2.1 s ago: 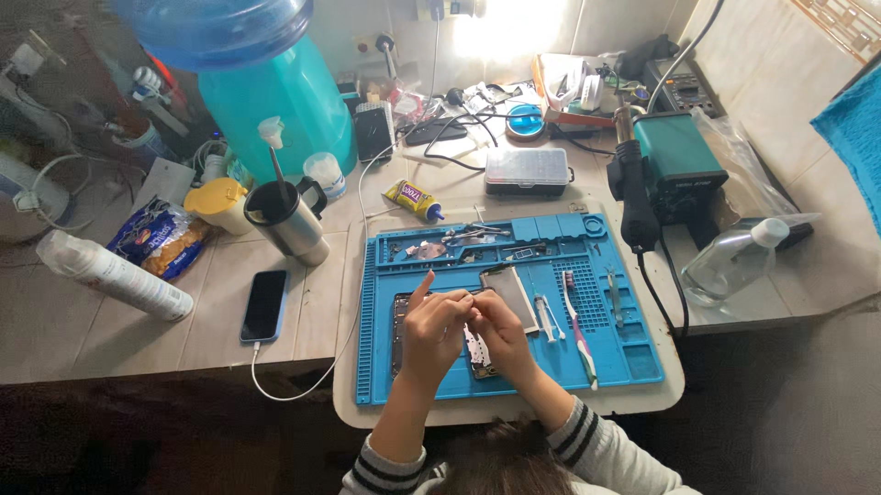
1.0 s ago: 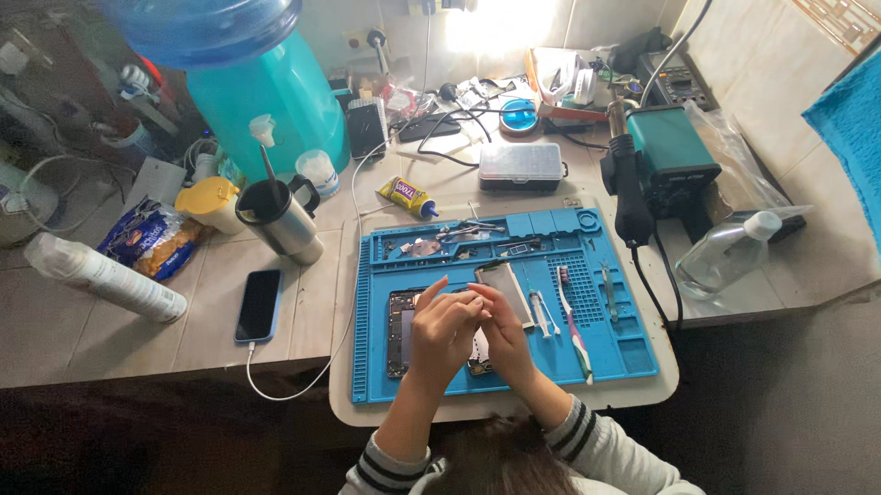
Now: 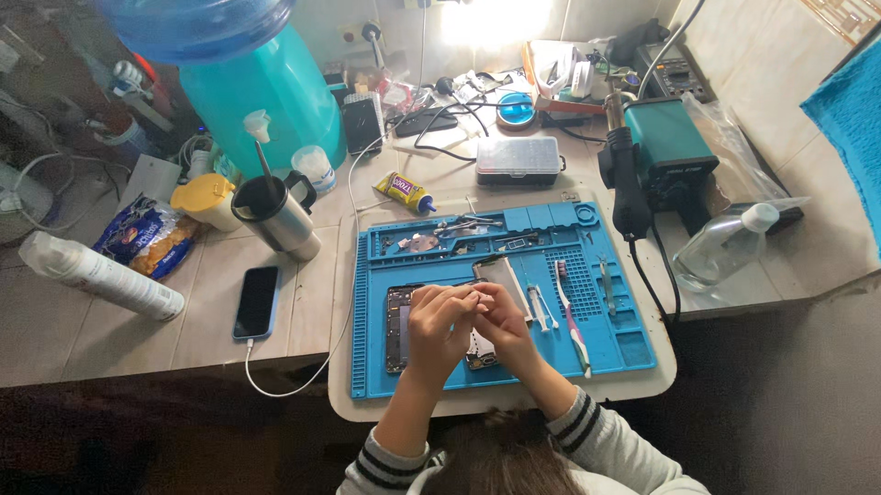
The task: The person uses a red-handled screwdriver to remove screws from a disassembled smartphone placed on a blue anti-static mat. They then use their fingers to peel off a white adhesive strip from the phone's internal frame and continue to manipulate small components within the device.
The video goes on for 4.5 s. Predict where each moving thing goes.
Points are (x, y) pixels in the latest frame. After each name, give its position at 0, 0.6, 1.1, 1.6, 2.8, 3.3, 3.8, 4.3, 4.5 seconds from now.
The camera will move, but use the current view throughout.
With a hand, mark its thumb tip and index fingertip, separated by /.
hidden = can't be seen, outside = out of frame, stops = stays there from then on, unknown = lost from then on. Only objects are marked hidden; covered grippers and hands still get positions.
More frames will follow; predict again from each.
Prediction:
left hand: (483, 301)/(480, 302) (486, 300)/(486, 304) (497, 300)/(500, 301) (491, 296)/(490, 301) (480, 294)/(484, 295) (480, 294)/(484, 295) (488, 300)/(494, 299) stops
right hand: (470, 318)/(470, 288) (465, 324)/(481, 287) (472, 325)/(475, 302) (482, 316)/(481, 283) (474, 305)/(462, 318) (470, 316)/(468, 297) (480, 308)/(463, 317) (490, 303)/(468, 298) (480, 310)/(463, 305)

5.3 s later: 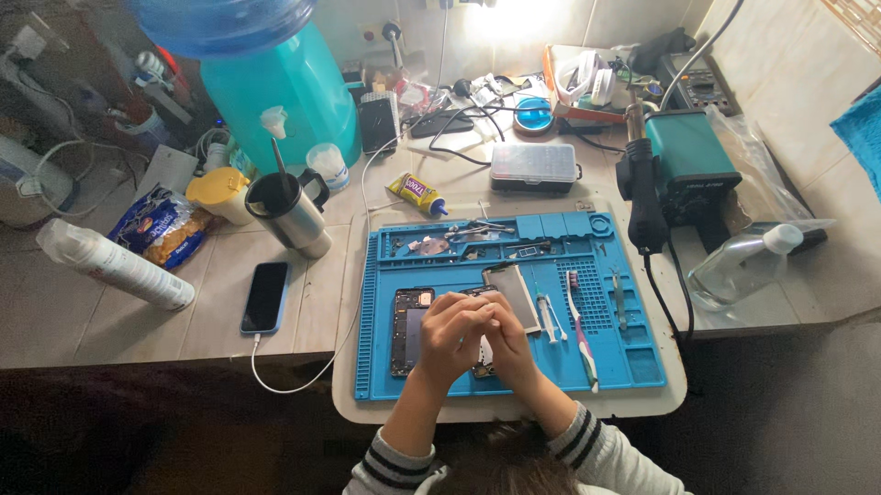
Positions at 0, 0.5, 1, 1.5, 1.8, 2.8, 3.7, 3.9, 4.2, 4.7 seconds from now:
right hand: (484, 315)/(467, 322) (480, 316)/(475, 314) (474, 321)/(467, 322) (477, 324)/(478, 300) (477, 319)/(470, 307) (471, 333)/(473, 313) (481, 323)/(477, 307) (489, 320)/(484, 304) (477, 326)/(485, 315) (484, 325)/(482, 312)

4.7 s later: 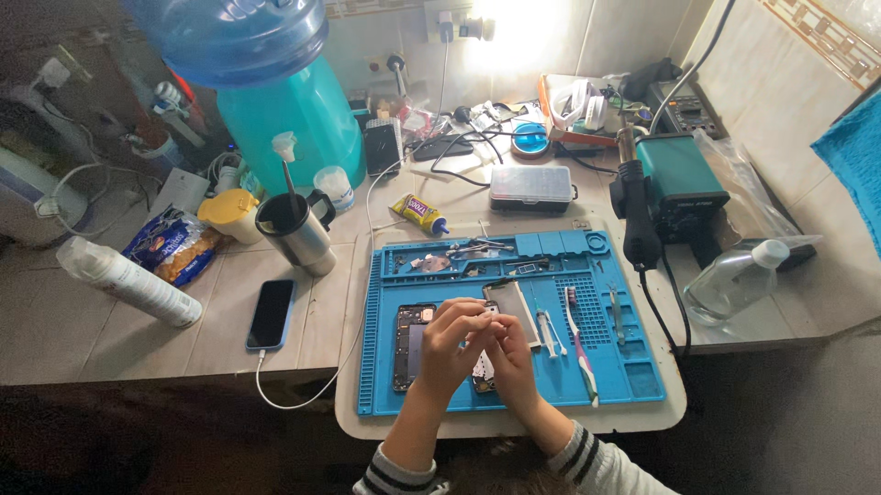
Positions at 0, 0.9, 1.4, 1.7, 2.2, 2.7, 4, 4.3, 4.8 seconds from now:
left hand: (495, 326)/(489, 322) (493, 320)/(492, 325) (488, 318)/(488, 320) stops
right hand: (486, 336)/(483, 324) (473, 347)/(480, 326) (481, 327)/(469, 328) (481, 329)/(469, 322) (477, 325)/(470, 319) (481, 321)/(470, 330) (477, 325)/(471, 321) (481, 335)/(480, 320) (476, 331)/(468, 313)

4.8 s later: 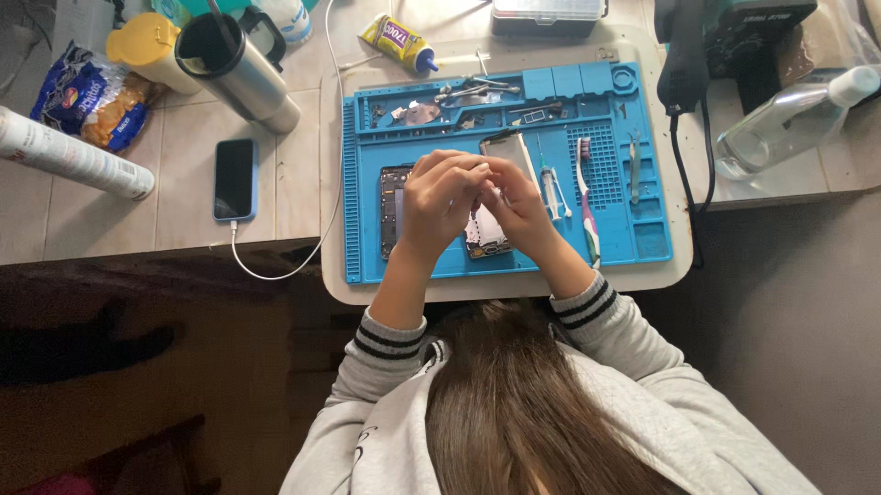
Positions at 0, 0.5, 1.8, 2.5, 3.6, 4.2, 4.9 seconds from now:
left hand: (484, 172)/(488, 176) (473, 161)/(475, 163) (483, 162)/(485, 165) (484, 162)/(485, 168) (480, 163)/(484, 168) (474, 173)/(477, 174) (495, 172)/(491, 169)
right hand: (474, 192)/(465, 171) (469, 205)/(472, 206) (469, 206)/(471, 209) (471, 205)/(471, 208) (462, 197)/(469, 184) stops

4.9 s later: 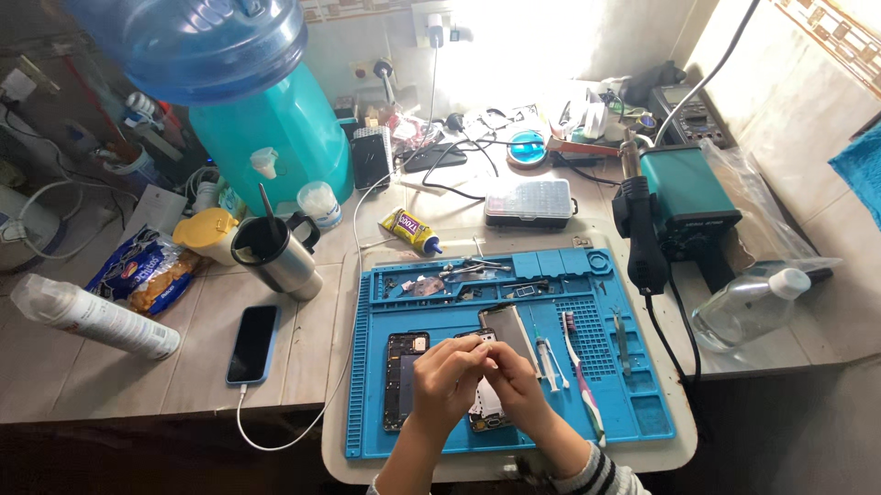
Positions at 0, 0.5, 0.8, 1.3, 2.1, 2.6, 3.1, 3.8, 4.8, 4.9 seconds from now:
red-handled screwdriver: hidden hidden hidden hidden (532, 364) (520, 368) (513, 368) (540, 341) (529, 343) (529, 344)
phone frame with white interior: (486, 393) (486, 393) (486, 393) (486, 393) (481, 379) (465, 387) (464, 379) (484, 385) stops
flat silver-grey phone panel: (503, 350) (503, 350) (503, 350) (503, 350) (503, 350) (495, 355) (503, 350) (520, 346) (523, 333) (523, 333)
left hand: (489, 357)/(486, 354) (492, 359)/(489, 356) (496, 365)/(493, 362) (487, 356)/(487, 364) (465, 392)/(446, 351) (480, 413)/(437, 361) (488, 424)/(452, 364) (512, 432)/(479, 381) (513, 433)/(501, 407) (511, 434)/(501, 408)
right hand: (482, 366)/(471, 357) (483, 365)/(472, 350) (475, 369)/(470, 361) (466, 376)/(469, 363) (530, 351)/(527, 372) (512, 359)/(511, 380) (506, 370)/(519, 384) (539, 370)/(531, 350) (513, 355)/(513, 337) (514, 354)/(513, 338)

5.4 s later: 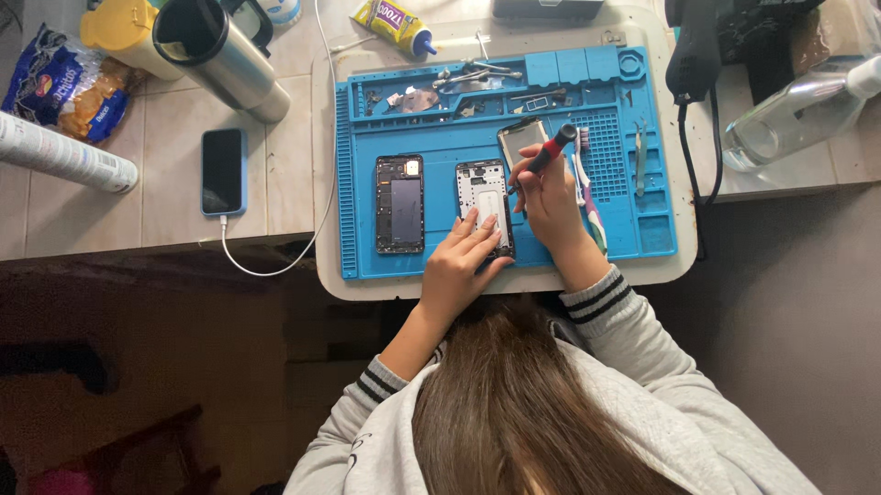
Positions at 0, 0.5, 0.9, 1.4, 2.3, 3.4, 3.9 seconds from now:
phone frame with white interior: (485, 209) (484, 207) (484, 208) (483, 208) (497, 227) stops
left hand: (512, 258)/(502, 233) (511, 258)/(502, 234) (511, 258)/(502, 233) (512, 258)/(501, 234) (541, 161)/(551, 147) (528, 153)/(536, 162) (530, 155)/(543, 164)
right hand: (526, 174)/(523, 156) (528, 173)/(524, 155) (525, 174)/(523, 156) (518, 176)/(513, 164) (515, 184)/(510, 188) (505, 185)/(512, 149) (536, 166)/(514, 143)

